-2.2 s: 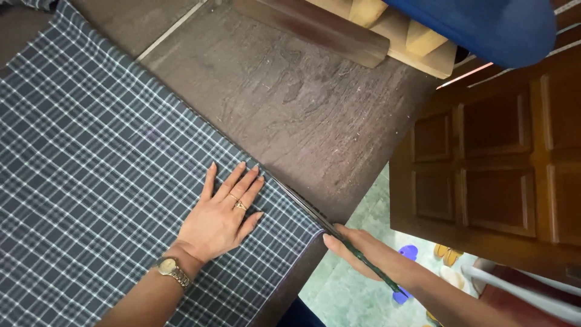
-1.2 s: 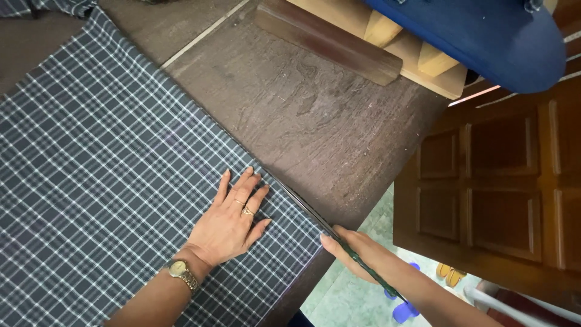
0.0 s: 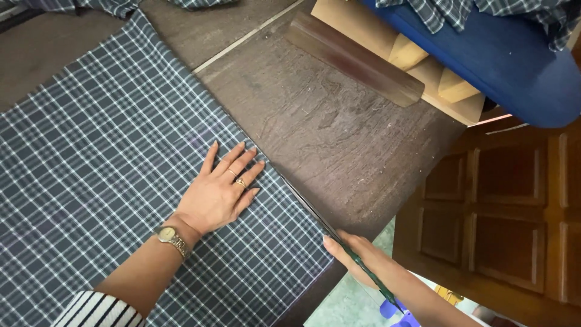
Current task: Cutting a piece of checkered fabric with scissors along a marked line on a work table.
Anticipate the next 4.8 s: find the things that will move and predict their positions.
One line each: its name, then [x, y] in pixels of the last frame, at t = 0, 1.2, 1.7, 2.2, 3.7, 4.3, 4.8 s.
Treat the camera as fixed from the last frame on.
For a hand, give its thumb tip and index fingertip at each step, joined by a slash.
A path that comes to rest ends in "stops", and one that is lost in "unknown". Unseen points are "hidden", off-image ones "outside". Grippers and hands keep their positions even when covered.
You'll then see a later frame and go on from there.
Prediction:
green-handled tailor's scissors: [332, 233] [322, 224] [313, 213] [312, 212] [295, 185] [278, 179] [279, 178]
left hand: [257, 191]/[264, 163] [257, 191]/[258, 160] [258, 191]/[249, 153] [254, 186]/[248, 151] [233, 152]/[229, 120] [228, 154]/[219, 119] [222, 150]/[211, 135]
right hand: [325, 235]/[317, 236] [310, 225]/[308, 239] [301, 213]/[303, 221] [301, 212]/[300, 232] [279, 183]/[285, 201] [255, 177]/[262, 186] [278, 192]/[267, 185]

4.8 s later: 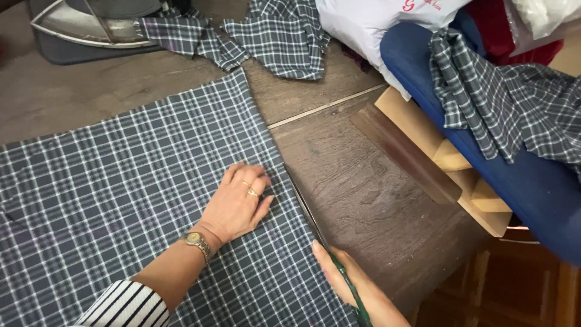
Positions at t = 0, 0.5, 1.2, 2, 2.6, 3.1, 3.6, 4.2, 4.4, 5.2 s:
green-handled tailor's scissors: [325, 245] [322, 244] [319, 241] [323, 246] outside outside outside outside outside outside
left hand: [275, 201]/[268, 184] [282, 212]/[264, 217] [278, 205]/[275, 191] [278, 205]/[283, 176] [282, 208]/[292, 181] outside/[349, 317] outside outside outside outside
right hand: [325, 261]/[308, 247] [307, 247]/[296, 245] [302, 238]/[301, 252] [309, 242]/[317, 270] outside outside outside outside outside outside

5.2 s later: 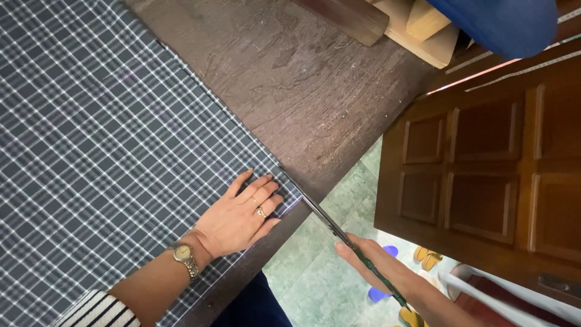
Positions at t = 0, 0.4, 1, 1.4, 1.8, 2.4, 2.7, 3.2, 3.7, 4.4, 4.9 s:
green-handled tailor's scissors: [341, 235] [345, 233] [338, 230] [332, 223] [331, 229] [326, 225] [322, 224] [311, 214] [306, 209] [296, 197] [293, 193]
left hand: [280, 221]/[281, 197] [281, 220]/[280, 196] [230, 173]/[232, 149] [229, 169]/[237, 143] [227, 168]/[235, 141] [226, 170]/[233, 142] [225, 170]/[232, 143] [224, 171]/[228, 142] [223, 171]/[226, 142] [222, 171]/[221, 145] [213, 162]/[214, 136]
right hand: [335, 243]/[353, 260] [341, 242]/[359, 260] [336, 232]/[338, 258] [328, 233]/[347, 249] [326, 239]/[343, 256] [319, 232]/[336, 249] [312, 229]/[334, 244] [302, 217]/[315, 237] [297, 214]/[307, 235] [283, 197]/[289, 214] [277, 193]/[280, 200]

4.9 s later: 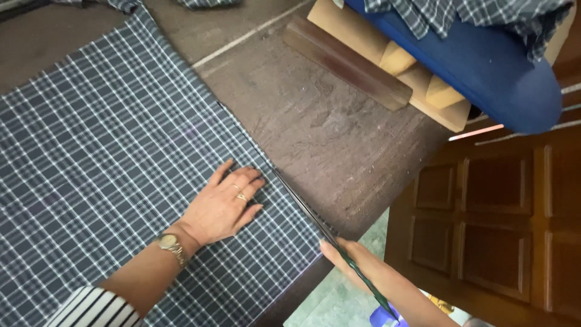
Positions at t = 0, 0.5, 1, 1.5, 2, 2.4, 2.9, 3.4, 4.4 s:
green-handled tailor's scissors: [330, 238] [322, 228] [321, 222] [312, 217] [307, 214] [304, 209] [302, 205] [292, 193] [282, 186]
left hand: [261, 205]/[263, 181] [246, 184]/[247, 154] [246, 183]/[246, 154] [245, 184]/[246, 154] [245, 185]/[245, 154] [245, 184]/[244, 154] [240, 174]/[239, 147] [226, 150]/[221, 120] [224, 152]/[218, 122]
right hand: [320, 238]/[315, 242] [309, 227]/[324, 230] [307, 219]/[314, 229] [299, 217]/[307, 235] [288, 209]/[299, 220] [285, 201]/[296, 209] [283, 198]/[286, 216] [273, 189]/[285, 212] [259, 180]/[277, 190]

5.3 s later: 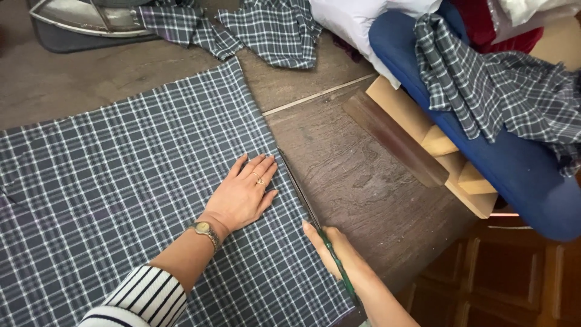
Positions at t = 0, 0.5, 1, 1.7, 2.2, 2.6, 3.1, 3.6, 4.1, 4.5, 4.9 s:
green-handled tailor's scissors: [319, 228] [366, 218] [372, 143] [356, 115] [355, 103] [345, 108] [346, 112] [343, 114] [339, 117] [329, 120] [330, 122]
left hand: [278, 193]/[278, 164] [281, 190]/[281, 161] [298, 198]/[288, 170] [297, 193]/[281, 165] [297, 195]/[280, 168] stops
right hand: [302, 220]/[305, 242] [350, 224]/[369, 237] [367, 150]/[392, 152] [350, 117]/[375, 130] [363, 109]/[352, 102] [350, 114]/[340, 107] [349, 121]/[366, 116] [346, 125]/[367, 110] [346, 124]/[337, 115] [331, 130]/[352, 121] [330, 132]/[351, 114]

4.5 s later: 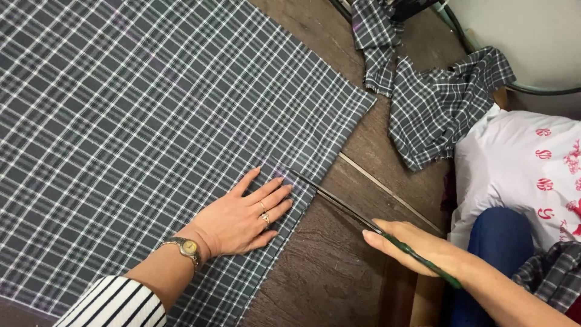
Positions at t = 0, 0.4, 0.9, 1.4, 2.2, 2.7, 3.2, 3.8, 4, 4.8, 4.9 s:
green-handled tailor's scissors: [372, 226] [371, 227] [359, 220] [353, 222] [336, 214] [342, 217] [324, 205] [327, 201] [328, 199] [318, 207] [320, 210]
left hand: [279, 239]/[292, 202] [279, 240]/[292, 203] [280, 238]/[294, 200] [280, 238]/[293, 200] [222, 178]/[237, 141] [224, 178]/[238, 141] [223, 181]/[235, 143] [224, 174]/[232, 139] [210, 163]/[221, 133] [174, 49]/[183, 41] [168, 42]/[179, 35]
right hand: [364, 235]/[386, 250] [360, 234]/[392, 245] [352, 228]/[373, 243] [347, 231]/[370, 242] [328, 221]/[350, 236] [335, 228]/[339, 221] [314, 211]/[337, 226] [319, 208]/[329, 195] [323, 209]/[330, 196] [315, 222]/[318, 232] [316, 220]/[323, 227]

